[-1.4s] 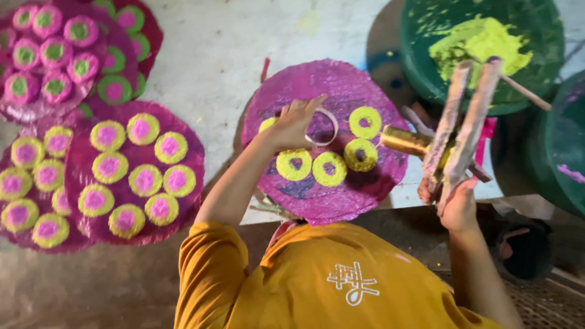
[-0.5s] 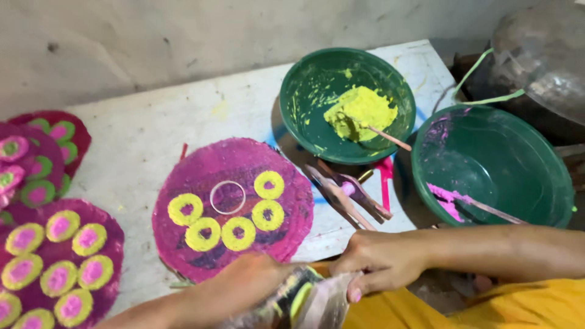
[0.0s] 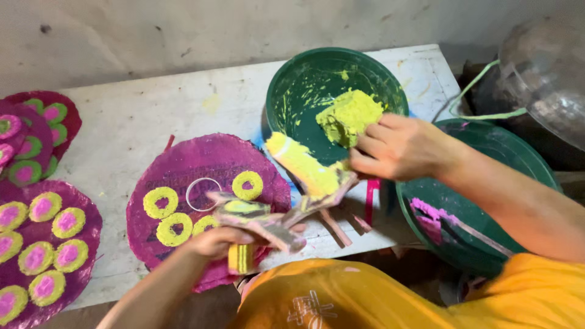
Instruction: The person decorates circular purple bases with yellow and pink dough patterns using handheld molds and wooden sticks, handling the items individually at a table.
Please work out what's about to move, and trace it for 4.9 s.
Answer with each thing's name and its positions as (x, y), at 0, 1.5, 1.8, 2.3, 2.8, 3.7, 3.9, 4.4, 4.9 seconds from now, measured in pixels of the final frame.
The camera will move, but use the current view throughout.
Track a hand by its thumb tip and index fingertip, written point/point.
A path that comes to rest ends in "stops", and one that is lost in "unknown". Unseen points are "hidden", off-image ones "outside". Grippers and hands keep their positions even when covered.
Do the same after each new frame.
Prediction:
wooden dough press with brass nozzle and yellow plunger: (274, 215) (262, 114) (218, 132) (209, 189) (157, 205) (133, 199) (125, 193) (139, 180) (141, 169)
wooden spatula coated with yellow dough: hidden (308, 138) (315, 137) (229, 186) (165, 205) (151, 203) (96, 169) (170, 180) (309, 126)
left hand: (247, 242)/(276, 220) (275, 126)/(272, 120) (227, 130)/(221, 124) (224, 198)/(212, 178) (176, 209)/(157, 184) (143, 196)/(135, 187) (130, 189)/(115, 183) (151, 186)/(128, 169) (163, 190)/(162, 180)
right hand: (363, 159)/(363, 153) (322, 138)/(324, 133) (336, 131)/(329, 133) (239, 194)/(231, 189) (178, 213)/(176, 206) (193, 202)/(187, 194) (160, 196)/(142, 178) (208, 198)/(201, 185) (321, 143)/(320, 127)

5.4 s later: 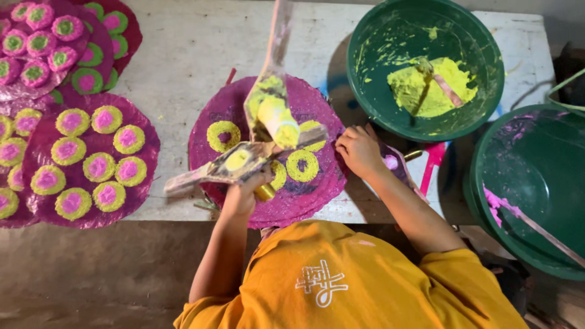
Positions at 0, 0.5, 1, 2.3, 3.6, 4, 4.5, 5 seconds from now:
wooden dough press with brass nozzle and yellow plunger: (256, 146) (262, 161) (295, 205) (339, 135) (298, 137) (287, 132) (342, 136) (411, 154)
white plastic ring mold: (263, 142) (263, 142) (263, 142) (283, 149) (279, 156) (279, 156) (279, 156) (279, 147)
left hand: (268, 177)/(265, 152) (274, 196)/(274, 171) (304, 224)/(299, 203) (280, 164)/(282, 142) (233, 110)/(243, 109) (221, 100)/(231, 102) (273, 127)/(276, 118) (300, 167)/(269, 132)
right hand: (337, 146)/(338, 142) (375, 121)/(383, 74) (333, 202)/(324, 185) (367, 175)/(342, 161) (322, 138)/(342, 164) (307, 139)/(322, 158) (378, 144)/(367, 167) (438, 191)/(385, 181)

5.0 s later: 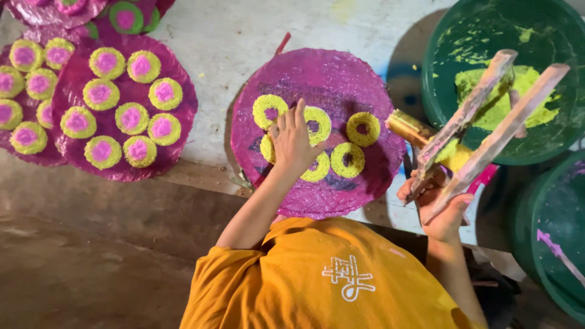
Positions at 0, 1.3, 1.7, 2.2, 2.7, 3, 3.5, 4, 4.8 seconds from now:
wooden dough press with brass nozzle and yellow plunger: (457, 154) (422, 137) (425, 147) (430, 157) (429, 160) (431, 160) (435, 174) (427, 168) (297, 163)
white plastic ring mold: (313, 123) (262, 148) stops
round purple mat with yellow dough rings: (317, 133) (318, 124) (323, 114) (327, 138) (337, 135) (337, 135) (334, 145) (322, 145) (322, 146)
left hand: (326, 143)/(299, 99) (274, 162)/(235, 138) (274, 151)/(273, 142) (273, 180)/(277, 170) (279, 174)/(264, 156) (280, 171)/(283, 158) (270, 184)/(275, 170) (262, 174)/(255, 156) (194, 117)/(232, 112)
right hand: (479, 202)/(417, 176) (441, 188)/(391, 159) (443, 198)/(392, 162) (445, 206)/(398, 173) (444, 208)/(396, 175) (445, 210)/(396, 176) (442, 225)/(399, 184) (439, 218)/(395, 181) (341, 161)/(339, 191)

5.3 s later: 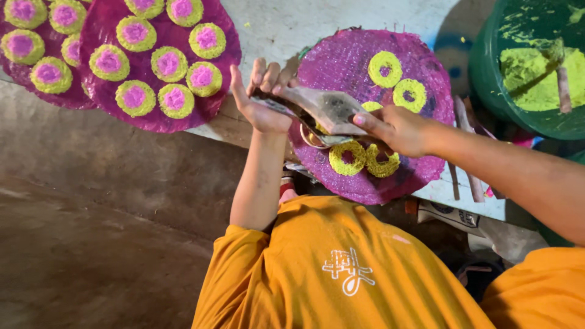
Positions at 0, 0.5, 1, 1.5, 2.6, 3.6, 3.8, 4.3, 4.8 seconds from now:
wooden dough press with brass nozzle and yellow plunger: (327, 114) (327, 100) (373, 99) (481, 131) (399, 235) (449, 93) (421, 86) (421, 86) (412, 83)
white plastic ring mold: (317, 133) (317, 133) (317, 133) (325, 127) (397, 116) stops
wooden spatula coated with yellow dough: (561, 78) (561, 78) (561, 78) (561, 78) (561, 78) outside (575, 52) (542, 108) (502, 109)
left hand: (231, 70)/(257, 85) (233, 55)/(256, 74) (290, 73)/(307, 65) (323, 151)/(313, 97) (381, 224)/(405, 223) (438, 137)/(438, 130) (418, 125)/(416, 117) (424, 118)/(425, 107) (419, 113)/(422, 103)
right hand: (360, 117)/(374, 141) (352, 110)/(360, 118) (408, 106)/(417, 121) (520, 169)/(457, 153) (481, 283)/(475, 247) (564, 75)/outside (584, 73)/outside (549, 151)/(545, 126) (506, 149)/(513, 125)

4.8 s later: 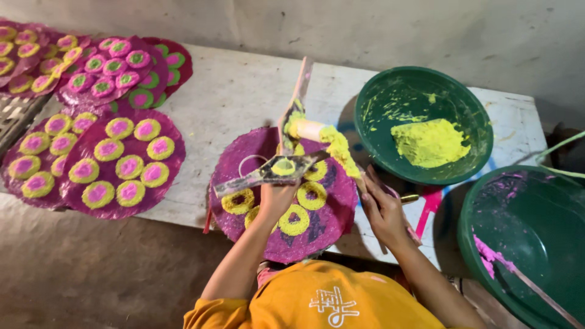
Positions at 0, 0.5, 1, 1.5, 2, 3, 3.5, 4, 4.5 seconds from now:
wooden dough press with brass nozzle and yellow plunger: (288, 157) (268, 155) (279, 177) (241, 159) (250, 152) (270, 170) (289, 211) (290, 212) (328, 158)
wooden spatula coated with yellow dough: (350, 166) (317, 163) (299, 187) (270, 175) (276, 181) (412, 130) (437, 153) stops
left hand: (300, 177)/(301, 170) (279, 168)/(275, 157) (287, 180)/(283, 164) (247, 159)/(237, 145) (256, 158)/(247, 139) (277, 197)/(278, 187) (303, 229)/(300, 211) (297, 233)/(299, 217) (263, 200)/(267, 188)
right hand: (366, 195)/(364, 177) (339, 190)/(336, 174) (306, 188)/(304, 182) (292, 193)/(282, 173) (306, 194)/(301, 181) (405, 141)/(418, 110) (329, 202)/(324, 174) (310, 226)/(301, 195) (342, 192)/(330, 183)

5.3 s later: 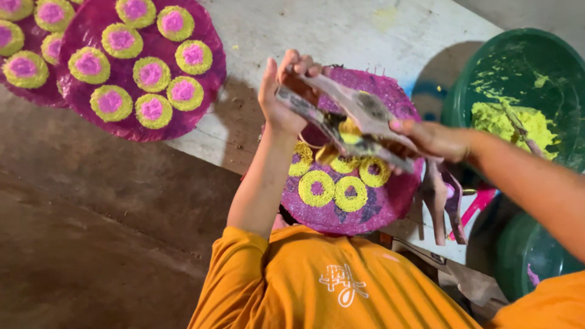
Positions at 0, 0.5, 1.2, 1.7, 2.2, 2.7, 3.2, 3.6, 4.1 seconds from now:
wooden dough press with brass nozzle and yellow plunger: (358, 123) (336, 110) (328, 104) (404, 103) (462, 123) (476, 155) (385, 134) (327, 129) (313, 119)
white plastic ring mold: (314, 133) (314, 133) (314, 133) (314, 133) (326, 110) (301, 143) stops
left hand: (265, 64)/(289, 71) (247, 63)/(262, 73) (251, 52)/(265, 61) (318, 123)/(314, 82) (320, 131)/(309, 76) (279, 108)/(283, 97) (281, 162)/(252, 141) (228, 79)/(261, 93) (223, 79)/(247, 93)
right hand: (395, 123)/(381, 155) (363, 113)/(377, 150) (354, 114)/(364, 137) (451, 123)/(420, 145) (498, 161)/(435, 151) (503, 198)/(444, 177) (426, 160)/(381, 164) (359, 127)/(365, 158) (340, 123)/(357, 145)

